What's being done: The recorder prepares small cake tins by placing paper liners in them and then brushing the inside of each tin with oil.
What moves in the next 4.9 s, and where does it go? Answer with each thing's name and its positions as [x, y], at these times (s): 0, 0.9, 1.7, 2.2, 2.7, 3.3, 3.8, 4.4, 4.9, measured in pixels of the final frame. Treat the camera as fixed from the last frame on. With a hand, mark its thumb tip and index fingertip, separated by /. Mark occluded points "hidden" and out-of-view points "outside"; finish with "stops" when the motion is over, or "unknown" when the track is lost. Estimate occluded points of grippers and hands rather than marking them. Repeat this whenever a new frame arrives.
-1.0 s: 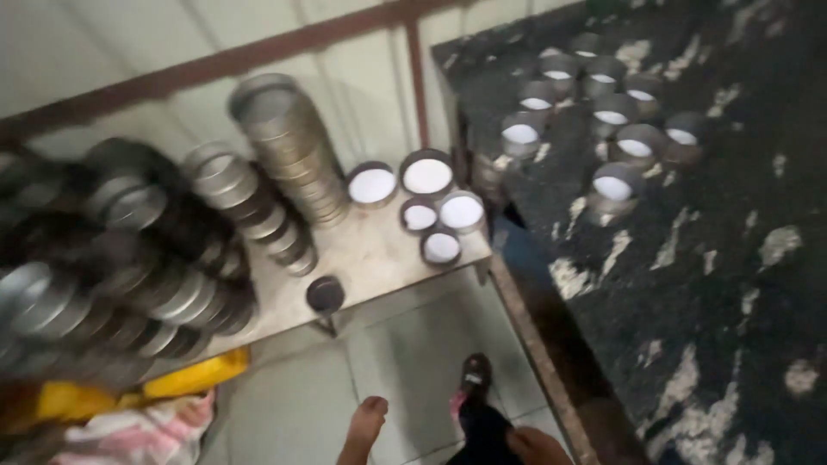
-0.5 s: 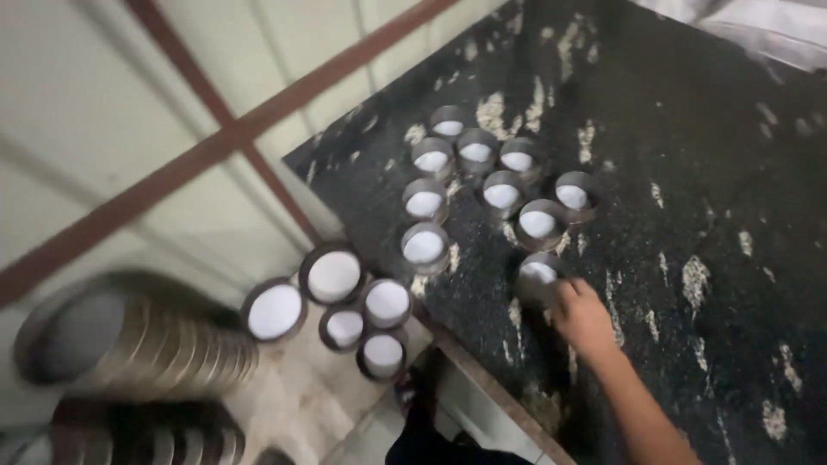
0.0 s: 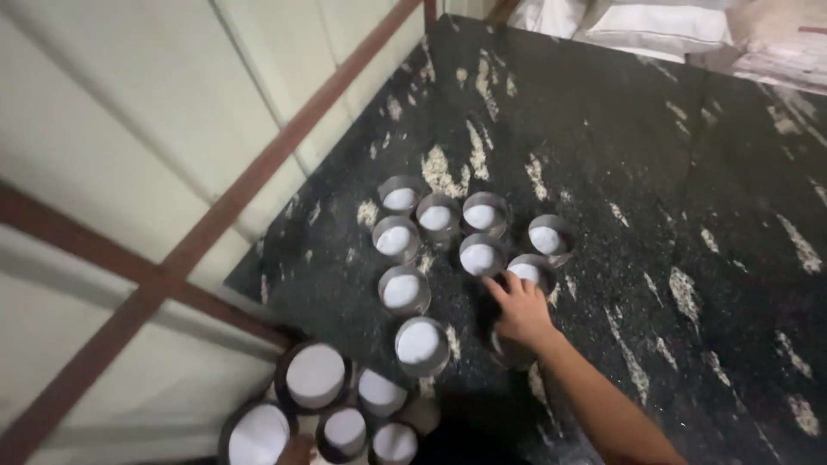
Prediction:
small round lined cake tin: [399, 196] [399, 196] [399, 196] [399, 196] [420, 193] [423, 199] [423, 202] [421, 202] [428, 188]
small round lined cake tin: [395, 238] [395, 238] [397, 216] [388, 215] stops
small round lined cake tin: [438, 216] [438, 216] [438, 192] [457, 169] stops
small round lined cake tin: [483, 213] [483, 213] [483, 213] [483, 213] [483, 213] [483, 213] [510, 190] [511, 191] [518, 204]
small round lined cake tin: [479, 256] [485, 253] [484, 261] [478, 250] [488, 238] [488, 244] [487, 246] [486, 245] [488, 238]
small round lined cake tin: [549, 236] [549, 236] [549, 236] [549, 236] [552, 224] [556, 210] [563, 202] [551, 212] [549, 239]
small round lined cake tin: [530, 274] [550, 278] [536, 290] [536, 290] [541, 283] [535, 259] [537, 252] [533, 263] [544, 298]
small round lined cake tin: [403, 289] [395, 254] [399, 211] stops
small round lined cake tin: [421, 344] [421, 344] [421, 344] [435, 272] [443, 259] [444, 266] [445, 271] [443, 271] [446, 262]
small round lined cake tin: [513, 344] [499, 301] [487, 295] [487, 295] [492, 283] [496, 294] stops
left hand: [309, 456]/[315, 451] [415, 330]/[418, 283] [430, 265]/[417, 214] [430, 279]/[426, 221] [435, 273]/[424, 222] [434, 273]/[431, 231] [432, 275]/[426, 242] [432, 275]/[424, 244] [446, 267]/[444, 210]
right hand: [503, 325]/[486, 273] [507, 292]/[506, 270] [462, 257]/[465, 215] [482, 280]/[470, 230] [504, 283]/[525, 224] [501, 277]/[490, 224] [504, 257]/[507, 202] [495, 267]/[497, 209] [510, 300]/[494, 250]

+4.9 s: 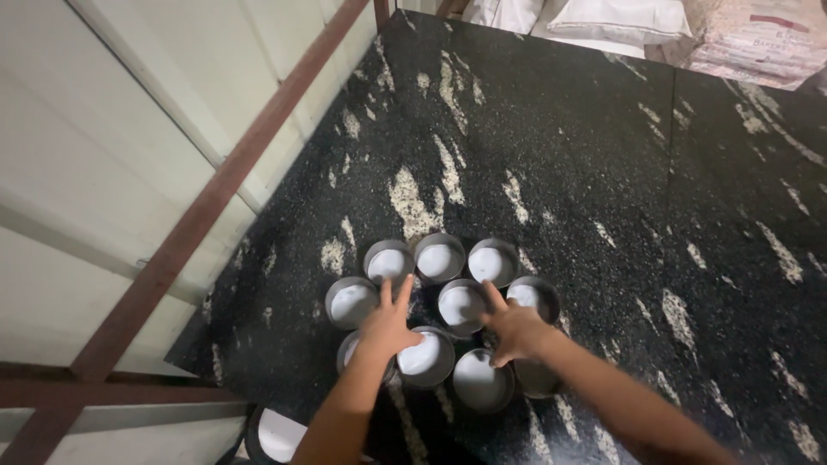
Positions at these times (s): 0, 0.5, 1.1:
small round lined cake tin: [389, 264] [416, 244] [391, 260]
small round lined cake tin: [438, 257] [464, 251] [431, 288]
small round lined cake tin: [491, 262] [504, 279] [508, 284]
small round lined cake tin: [531, 300] [532, 325] [535, 332]
small round lined cake tin: [538, 372] [547, 405] [547, 405]
left hand: [420, 342]/[408, 275] [431, 333]/[435, 255] [406, 355]/[403, 290]
right hand: [499, 377]/[471, 315] [503, 367]/[482, 329] [495, 368]/[492, 333]

